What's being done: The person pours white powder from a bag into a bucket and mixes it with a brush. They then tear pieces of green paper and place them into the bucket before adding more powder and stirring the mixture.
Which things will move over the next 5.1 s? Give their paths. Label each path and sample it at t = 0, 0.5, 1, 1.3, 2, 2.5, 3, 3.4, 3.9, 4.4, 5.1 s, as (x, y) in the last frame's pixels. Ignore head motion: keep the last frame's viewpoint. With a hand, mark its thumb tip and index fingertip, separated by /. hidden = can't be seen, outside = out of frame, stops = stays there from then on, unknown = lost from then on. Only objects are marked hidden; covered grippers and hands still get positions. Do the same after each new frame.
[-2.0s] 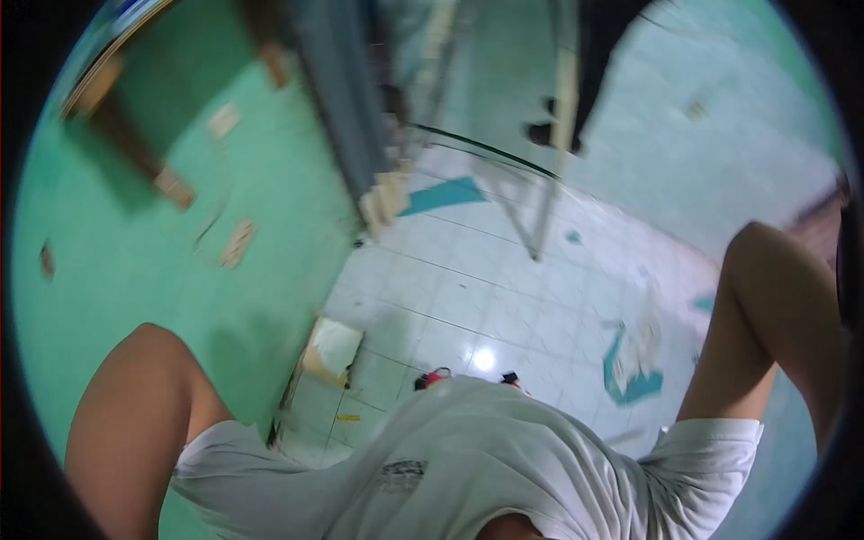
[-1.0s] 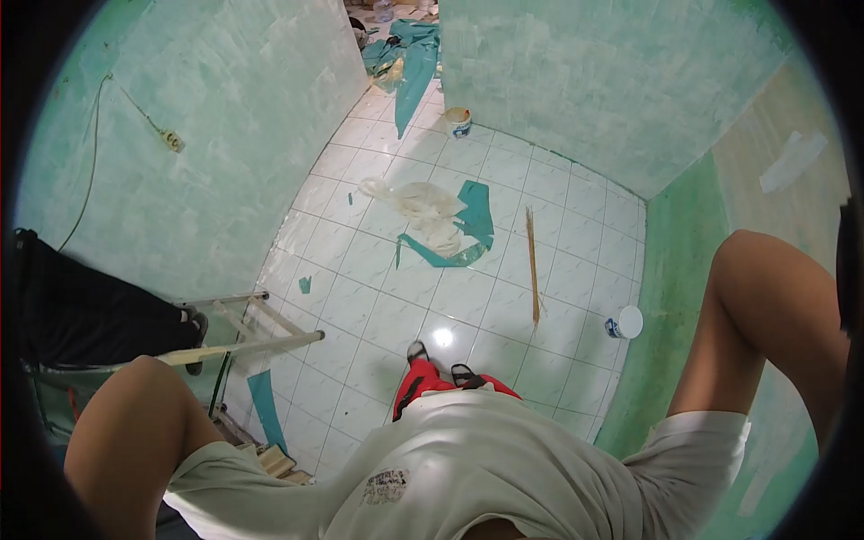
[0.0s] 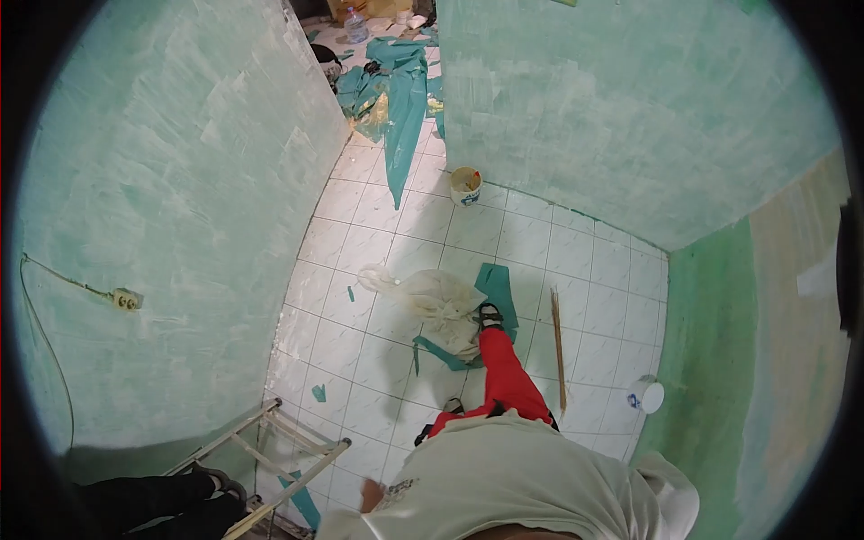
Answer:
white plastic bucket with a brush: (466, 186) (466, 186) (466, 186) (466, 186) (466, 186) (426, 167) (378, 97) (378, 52) (392, 20) (421, 0) outside
left hand: (345, 453)/(350, 451) (407, 244)/(408, 251) (427, 244)/(403, 254) (432, 233)/(411, 237) (452, 235)/(436, 241) (395, 240)/(399, 247) (312, 191)/(314, 196) (316, 111)/(319, 116) (329, 70)/(331, 76) (359, 30)/(359, 34) (364, 29)/(364, 32)
right hand: (544, 413)/(547, 418) (512, 159)/(509, 164) (500, 198)/(504, 205) (476, 195)/(477, 200) (458, 190)/(454, 192) (435, 157)/(438, 165) (389, 88)/(391, 95) (386, 47)/(385, 53) (397, 15)/(395, 21) outside/(421, 2) outside

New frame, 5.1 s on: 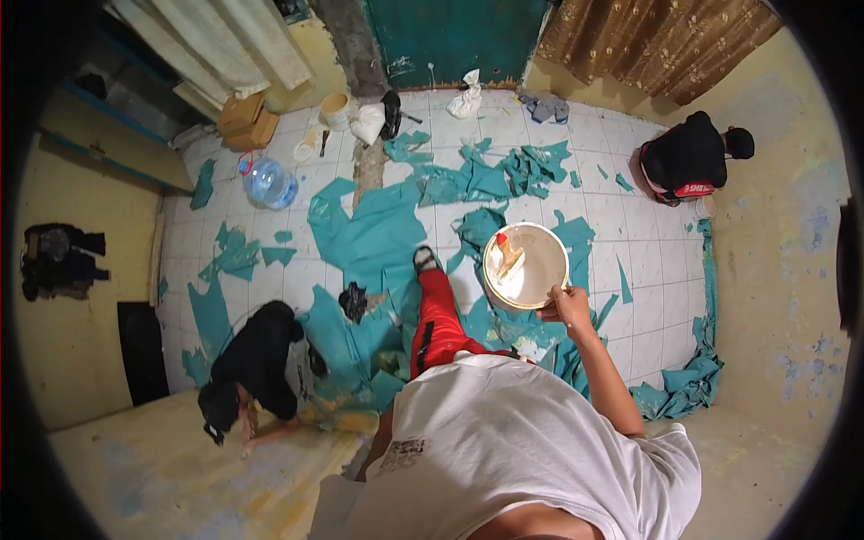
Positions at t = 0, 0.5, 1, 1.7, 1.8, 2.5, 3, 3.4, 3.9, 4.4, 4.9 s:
white plastic bucket with a brush: (525, 266) (506, 122) (469, 81) (436, 114) stops
left hand: (369, 419)/(374, 424) (338, 195)/(341, 201) (390, 137)/(381, 137) (389, 142)/(374, 142) (396, 136)/(381, 138) (394, 112)/(379, 110) (362, 127)/(361, 131) (333, 131)/(334, 139) (354, 127)/(355, 137) (395, 80)/(400, 84) (388, 117)/(395, 126)
right hand: (554, 289)/(547, 297) (529, 142)/(524, 153) (485, 91)/(483, 99) (438, 122)/(436, 127) (438, 123)/(435, 129) (495, 136)/(497, 140) (452, 115)/(451, 117) (419, 103)/(419, 106) (432, 98)/(436, 102) (440, 167)/(440, 166) (444, 192)/(444, 195)

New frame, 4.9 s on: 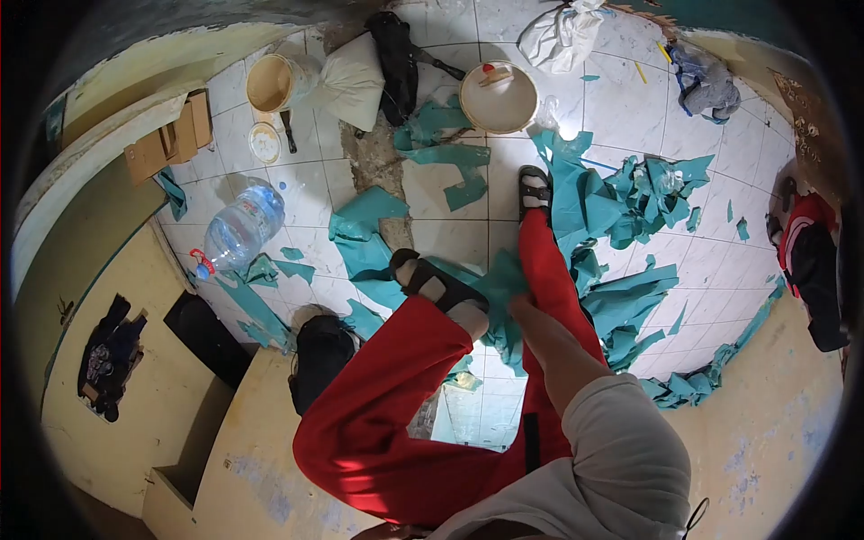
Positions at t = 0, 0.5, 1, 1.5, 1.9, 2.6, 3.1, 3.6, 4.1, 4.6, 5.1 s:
torn teal sheet piece: (501, 289) (471, 283) (471, 283) (471, 283) (471, 283) hidden hidden hidden hidden hidden hidden
left hand: (415, 507)/(427, 511) (405, 437)/(402, 447) (355, 420)/(346, 434) (397, 430)/(400, 418) (503, 229)/(488, 203) (490, 192)/(479, 187) (497, 190)/(493, 178) (506, 190)/(499, 173) stops
right hand: (503, 305)/(502, 303) (518, 291)/(516, 282) (473, 294)/(483, 294) (556, 380)/(569, 381) (595, 178)/(597, 175) (601, 217)/(601, 215) (581, 96)/(585, 96) (587, 109)/(592, 109) (595, 105)/(595, 103) (596, 99)/(599, 97) (600, 44)/(603, 32)

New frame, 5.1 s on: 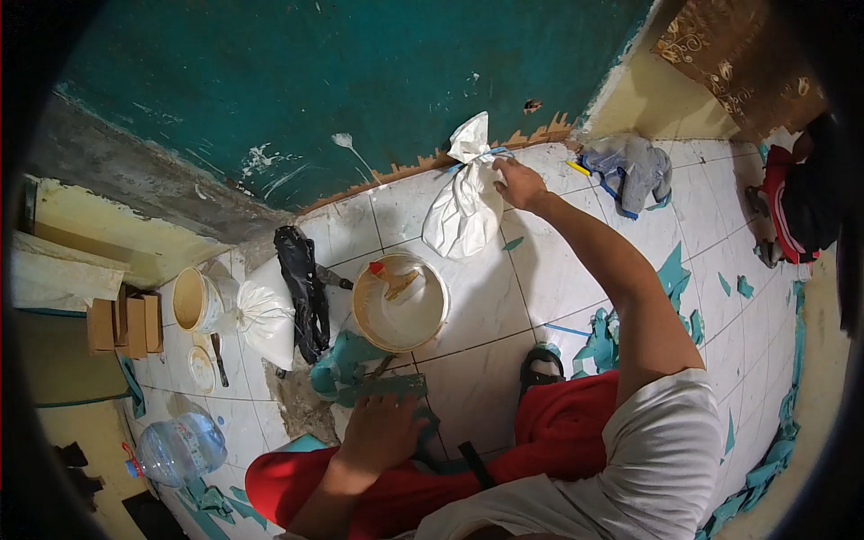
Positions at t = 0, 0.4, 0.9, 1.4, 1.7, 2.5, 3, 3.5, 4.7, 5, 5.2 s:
blue plastic tie string: (483, 158) (471, 163) (467, 166) (466, 178) (464, 191) (457, 172) (453, 162) (450, 167) stops
left hand: (424, 424)/(409, 404) (416, 435)/(399, 419) (432, 437)/(413, 422) (435, 428)/(424, 405) (438, 405)/(430, 383) (441, 422)/(429, 403) (429, 431)/(415, 416) (427, 429)/(412, 413) (424, 438)/(408, 422) (427, 441)/(411, 427) (426, 444)/(410, 430)
right hand: (499, 188)/(497, 173) (483, 165)/(483, 149) (484, 165)/(484, 154) (497, 173)/(496, 164) (494, 185)/(491, 173) (485, 168)/(489, 159) (480, 155)/(475, 148) (482, 157)/(470, 153) (474, 161)/(469, 158) (472, 158)/(471, 154) (481, 159)/(477, 153)

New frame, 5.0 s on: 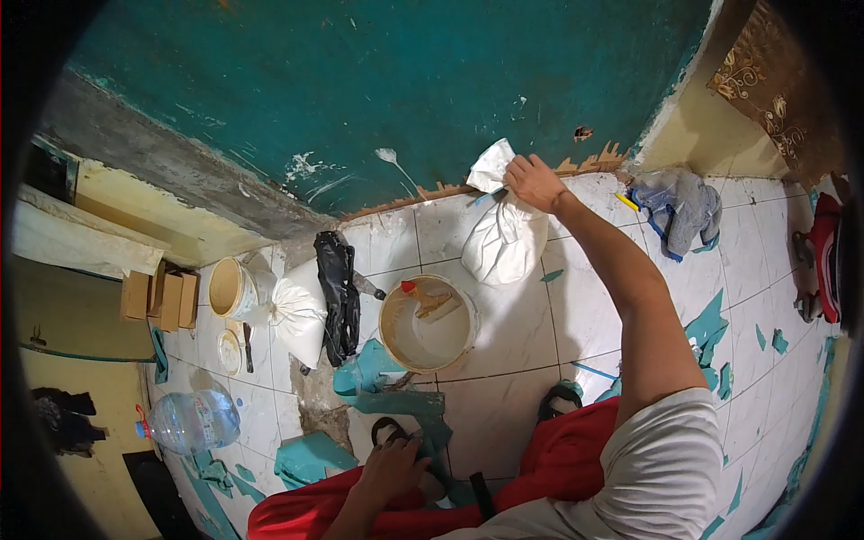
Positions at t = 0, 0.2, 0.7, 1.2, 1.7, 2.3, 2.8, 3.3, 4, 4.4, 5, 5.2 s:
white plastic bag of powder: (504, 228) (503, 226) (503, 226) (503, 226) (514, 222) (532, 207) (525, 218) (519, 221) (529, 223) (533, 222) (526, 245) (520, 278)
blue plastic tie string: (490, 196) (492, 196) (496, 189) (503, 193) (503, 193) (506, 215) (510, 225) (507, 227) (426, 188) (351, 192) (367, 247) (367, 247)
left hand: (428, 462)/(417, 446) (427, 465)/(416, 448) (427, 462)/(416, 441) (427, 461)/(416, 449) (550, 286)/(546, 294) (528, 214)/(528, 216) (512, 229)/(507, 231) (500, 224)/(490, 220) (411, 190)/(415, 196) (365, 203)/(354, 200) (487, 382)/(477, 354) (510, 376)/(486, 327)
right hand: (517, 184)/(516, 180) (525, 187)/(522, 180) (519, 180)/(523, 170) (507, 177)/(516, 169) (533, 176)/(533, 182) (540, 192)/(533, 195) (534, 193)/(537, 199) (536, 197)/(541, 203) (561, 189)/(555, 183) (568, 184)/(565, 185) (567, 212)/(578, 219) (565, 246)/(575, 251)

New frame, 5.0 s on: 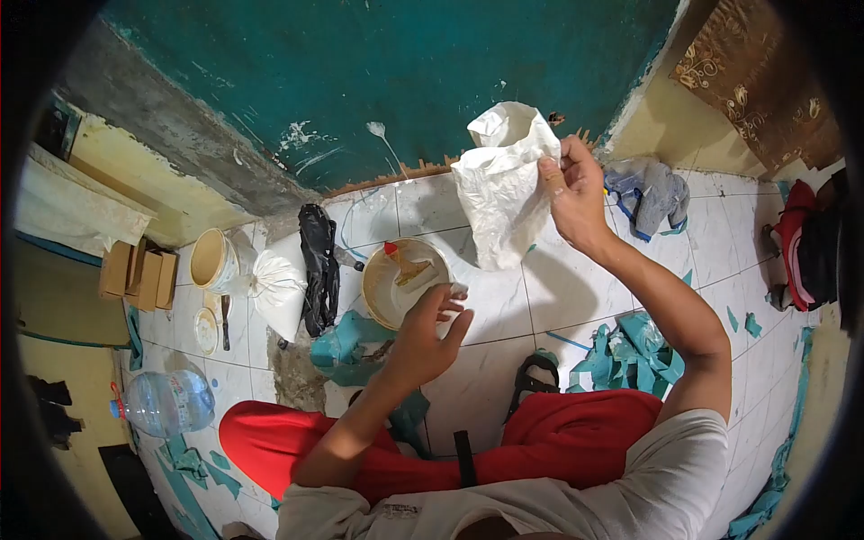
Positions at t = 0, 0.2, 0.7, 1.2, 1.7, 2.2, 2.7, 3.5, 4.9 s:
white plastic bag of powder: (504, 186) (499, 211) (457, 269) (462, 280) (451, 275) (455, 272) (488, 295) (467, 299) (464, 304)
left hand: (469, 318)/(460, 292) (492, 309)/(468, 264) (517, 307)/(492, 260) (476, 262)/(472, 256) (468, 256)/(468, 245) (456, 256)/(460, 250) (449, 271)/(455, 270) (422, 259)/(437, 260) (409, 261)/(424, 263)
right hand: (538, 159)/(548, 165) (537, 182)/(546, 186) (481, 253)/(488, 255) (508, 280)/(501, 234) (480, 317)/(486, 269) (512, 294)/(503, 276) (557, 330)/(541, 304) (533, 343)/(541, 295) (510, 350)/(542, 309)

